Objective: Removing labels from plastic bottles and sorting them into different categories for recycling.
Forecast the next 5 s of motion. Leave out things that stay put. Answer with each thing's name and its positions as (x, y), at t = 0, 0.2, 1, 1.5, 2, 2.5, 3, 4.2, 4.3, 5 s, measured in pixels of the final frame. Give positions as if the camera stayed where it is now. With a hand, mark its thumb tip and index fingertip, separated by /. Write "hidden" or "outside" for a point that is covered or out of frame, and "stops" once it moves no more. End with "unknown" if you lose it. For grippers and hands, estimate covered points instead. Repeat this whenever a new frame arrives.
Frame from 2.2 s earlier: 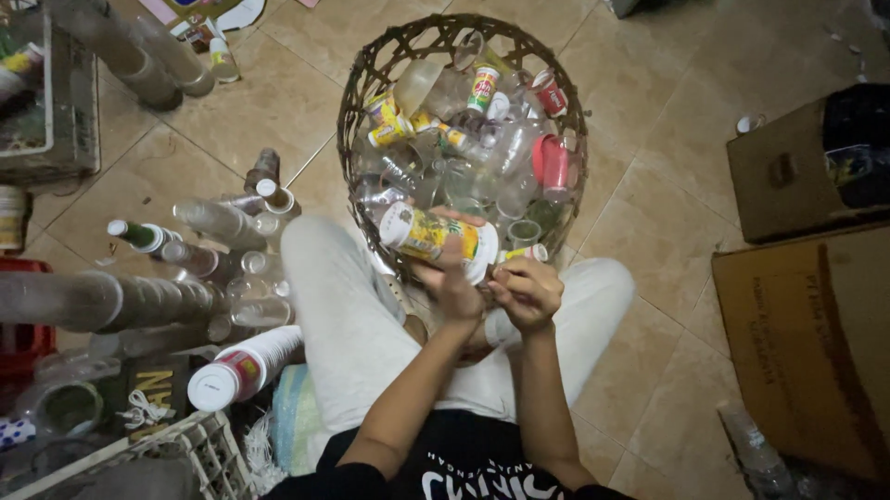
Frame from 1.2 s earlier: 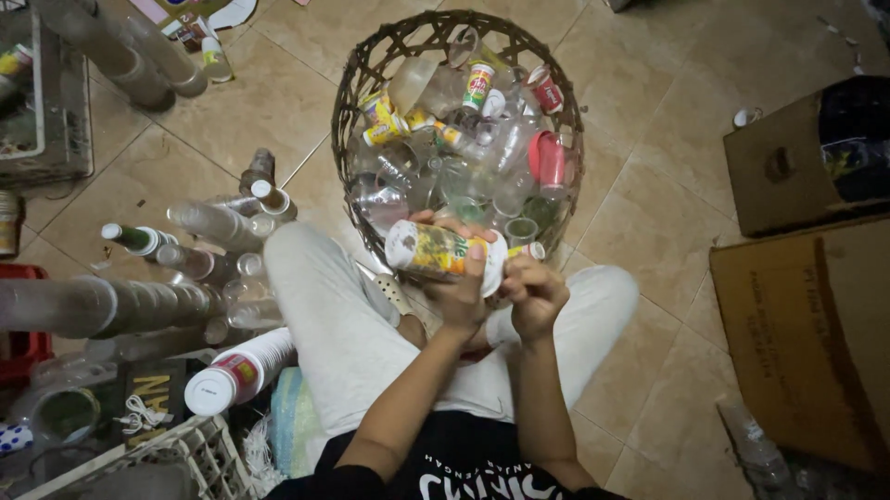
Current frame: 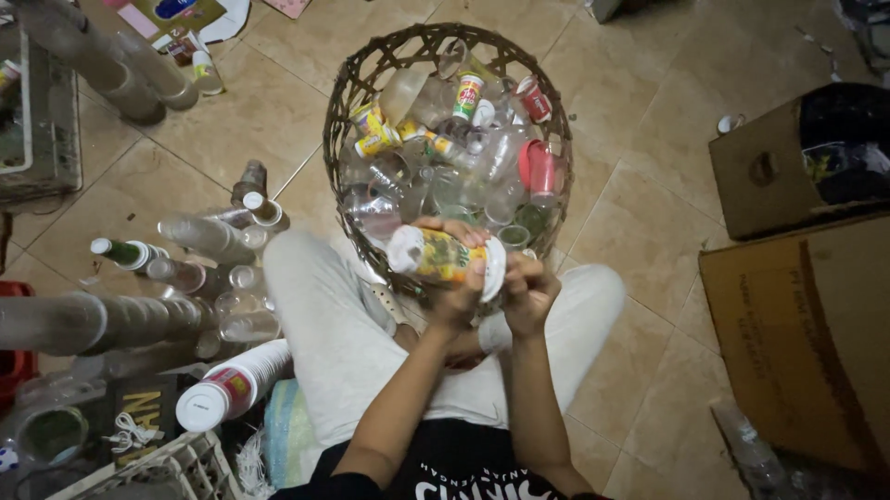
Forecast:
yellow and white Ale-Ale plastic cup: (445, 258) (441, 257) (436, 248) (438, 255) (440, 250) (444, 265) (459, 282) (468, 286) stops
left hand: (484, 259)/(440, 223) (479, 262)/(440, 221) (470, 236)/(417, 213) (468, 243)/(420, 223) (470, 244)/(433, 218) (487, 258)/(428, 223) (498, 279)/(443, 244) (511, 282)/(458, 254) (512, 283)/(462, 254) (518, 279)/(499, 254)
right hand: (512, 280)/(510, 283) (512, 292)/(513, 295) (482, 282)/(494, 282) (483, 283)/(492, 282) (486, 291)/(494, 291) (512, 300)/(514, 301) (527, 290)/(523, 293) (536, 287)/(529, 293) (535, 281)/(529, 288) (544, 290)/(538, 293)

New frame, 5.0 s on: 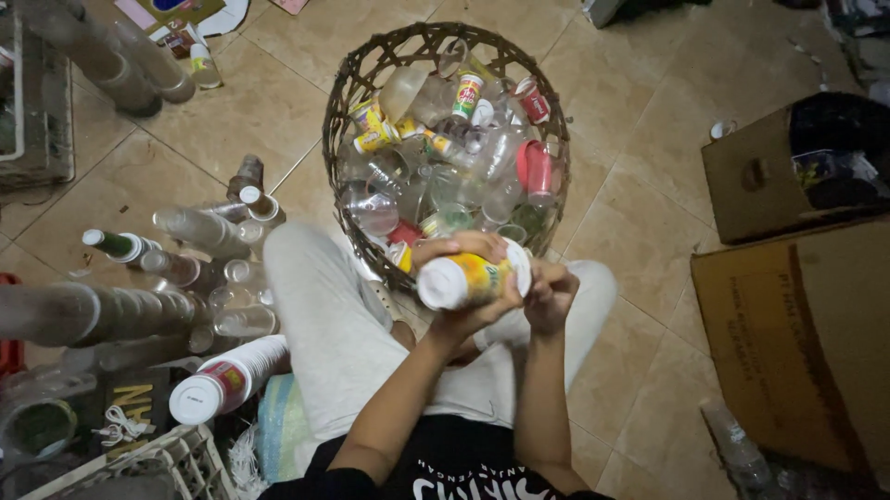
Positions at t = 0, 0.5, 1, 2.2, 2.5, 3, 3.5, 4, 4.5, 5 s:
yellow and white Ale-Ale plastic cup: (471, 278) (479, 281) (461, 279) (410, 232) (415, 226) (421, 215) (431, 209) (450, 222) (463, 254) (463, 256)
left hand: (518, 276)/(500, 251) (521, 274)/(465, 250) (501, 266)/(446, 243) (449, 231)/(391, 195) (456, 230)/(397, 193) (462, 226)/(402, 184) (466, 231)/(397, 172) (454, 240)/(427, 179) (499, 271)/(436, 199) (502, 273)/(431, 197)
right hand: (543, 288)/(537, 292) (547, 277)/(538, 283) (528, 269)/(521, 279) (533, 240)/(532, 203) (532, 244)/(526, 214) (533, 244)/(531, 213) (523, 260)/(524, 253) (503, 293)/(521, 268) (503, 309)/(539, 255) (546, 311)/(558, 254)

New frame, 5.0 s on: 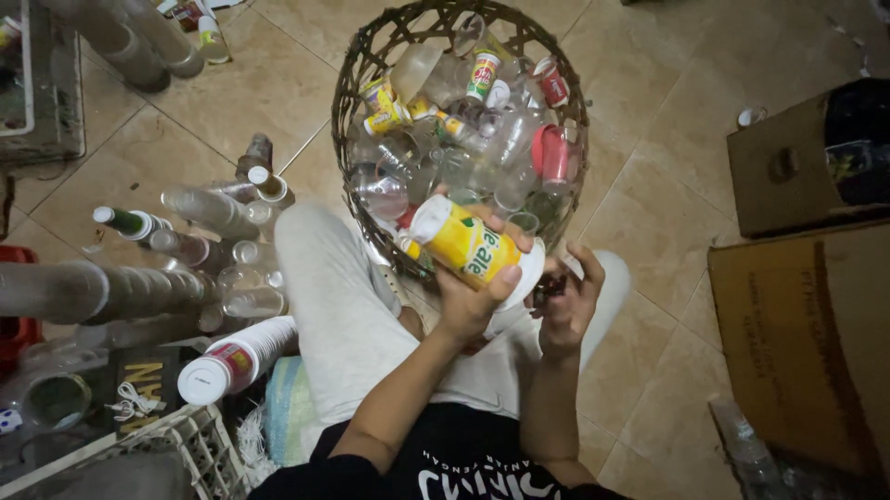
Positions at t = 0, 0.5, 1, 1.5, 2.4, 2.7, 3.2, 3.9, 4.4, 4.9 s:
yellow and white Ale-Ale plastic cup: (476, 247) (462, 258) (465, 267) (461, 235) (485, 215) (468, 222) (469, 228) stops
left hand: (516, 266)/(444, 184) (507, 271)/(423, 199) (506, 282)/(427, 208) (501, 245)/(432, 189) (487, 228)/(488, 192) (486, 220)/(486, 201) (500, 239)/(474, 190) (509, 246)/(474, 188) (508, 238)/(471, 185) (507, 238)/(469, 188)
right hand: (559, 305)/(574, 245) (530, 313)/(544, 289) (521, 314)/(530, 301) (516, 269)/(517, 258) (505, 273)/(513, 263) (489, 270)/(502, 263) (497, 274)/(508, 272) (519, 257)/(524, 261) (512, 261)/(519, 264) (520, 248)/(522, 251)

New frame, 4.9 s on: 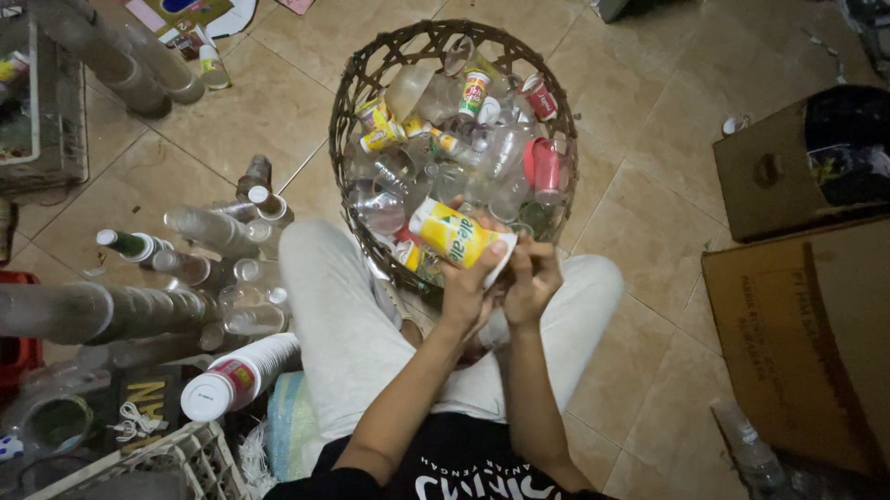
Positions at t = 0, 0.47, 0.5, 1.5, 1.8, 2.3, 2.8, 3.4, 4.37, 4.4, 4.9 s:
yellow and white Ale-Ale plastic cup: (462, 239) (459, 235) (457, 234) (472, 224) (460, 226) (450, 232) (448, 230) (450, 213) (443, 209) (444, 209) (436, 216)
red utility knife: hidden hidden hidden (525, 286) (521, 296) (526, 301) (523, 291) (541, 258) (505, 271) stops
left hand: (495, 245)/(458, 199) (498, 245)/(461, 196) (496, 243)/(460, 196) (471, 226)/(476, 196) (484, 233)/(456, 191) (489, 238)/(432, 188) (485, 232)/(430, 187) (470, 217)/(462, 205) (427, 200)/(451, 186) (430, 201)/(451, 187) (449, 208)/(452, 197)
right hand: (511, 256)/(513, 259) (510, 261)/(514, 261) (506, 264)/(511, 265) (502, 285)/(518, 272) (499, 272)/(534, 260) (507, 271)/(540, 250) (502, 268)/(536, 254) (518, 238)/(542, 235) (478, 261)/(501, 251) (476, 261)/(499, 251) (472, 263)/(494, 245)

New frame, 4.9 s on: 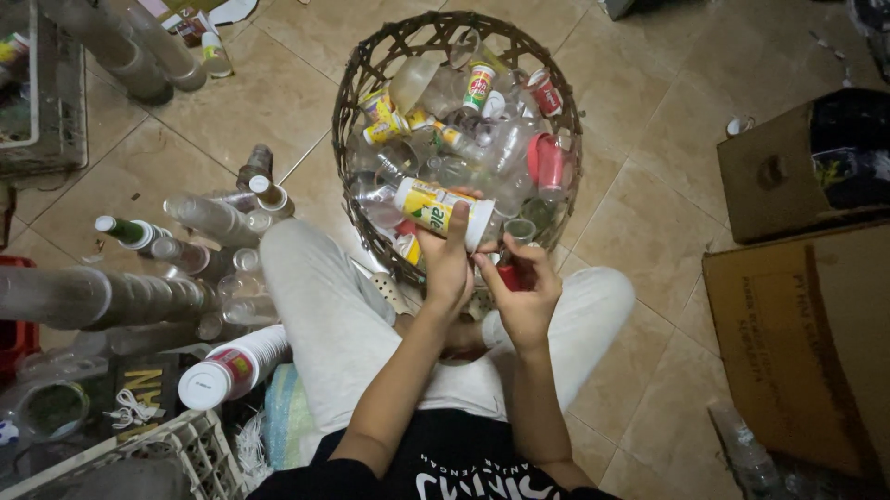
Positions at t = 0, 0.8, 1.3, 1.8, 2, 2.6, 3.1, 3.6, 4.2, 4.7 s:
yellow and white Ale-Ale plastic cup: (445, 212) (438, 216) (424, 236) (435, 228) (443, 212) (455, 217) (474, 230) (474, 232) (460, 241) (437, 261)
red utility knife: (510, 271) (510, 267) (502, 275) (538, 254) (546, 247) (551, 256) (524, 285) hidden hidden hidden
left hand: (459, 204)/(461, 194) (467, 209)/(430, 189) (454, 220)/(424, 207) (462, 215)/(442, 204) (449, 206)/(447, 195) (445, 203)/(461, 197) (459, 228)/(484, 208) (495, 240)/(477, 209) (502, 248)/(456, 207) (490, 251)/(414, 220)
right hand: (480, 260)/(503, 243) (484, 257)/(509, 239) (478, 262)/(505, 252) (516, 237)/(537, 232) (528, 231)/(547, 221) (524, 244)/(539, 229) (508, 286)/(530, 269) (490, 280)/(501, 274) (501, 289)/(510, 288) (501, 292)/(506, 286)

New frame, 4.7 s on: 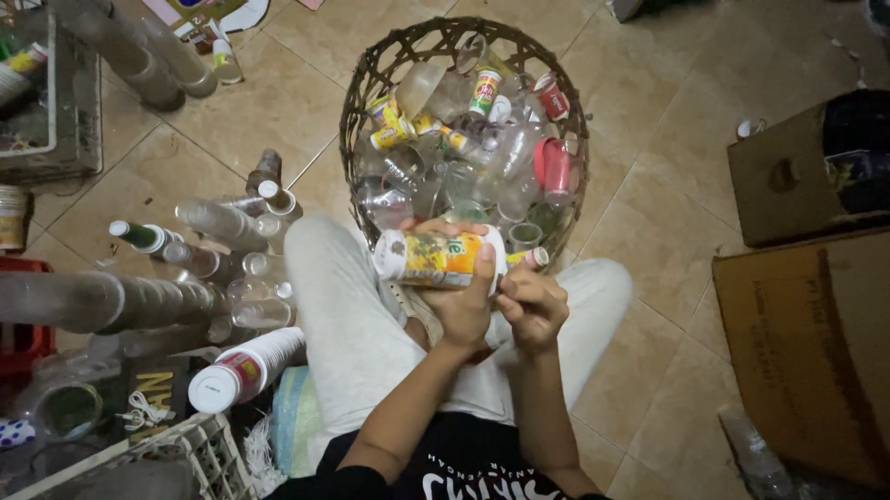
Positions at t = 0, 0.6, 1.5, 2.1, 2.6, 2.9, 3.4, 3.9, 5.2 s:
yellow and white Ale-Ale plastic cup: (439, 260) (444, 270) (447, 272) (466, 258) (453, 213) (460, 207) (449, 212) (439, 214) (445, 267)
left hand: (492, 249)/(417, 219) (496, 262)/(425, 233) (494, 264)/(426, 240) (517, 262)/(468, 221) (431, 209)/(450, 186) (435, 205)/(459, 190) (442, 209)/(456, 188) (463, 215)/(434, 179) (477, 255)/(436, 227)
right hand: (503, 291)/(508, 285) (511, 299)/(518, 297) (511, 308)/(512, 304) (547, 273)/(543, 274) (495, 244)/(494, 232) (490, 251)/(488, 245) (510, 239)/(508, 220) (526, 255)/(528, 243) (492, 319)/(505, 311)

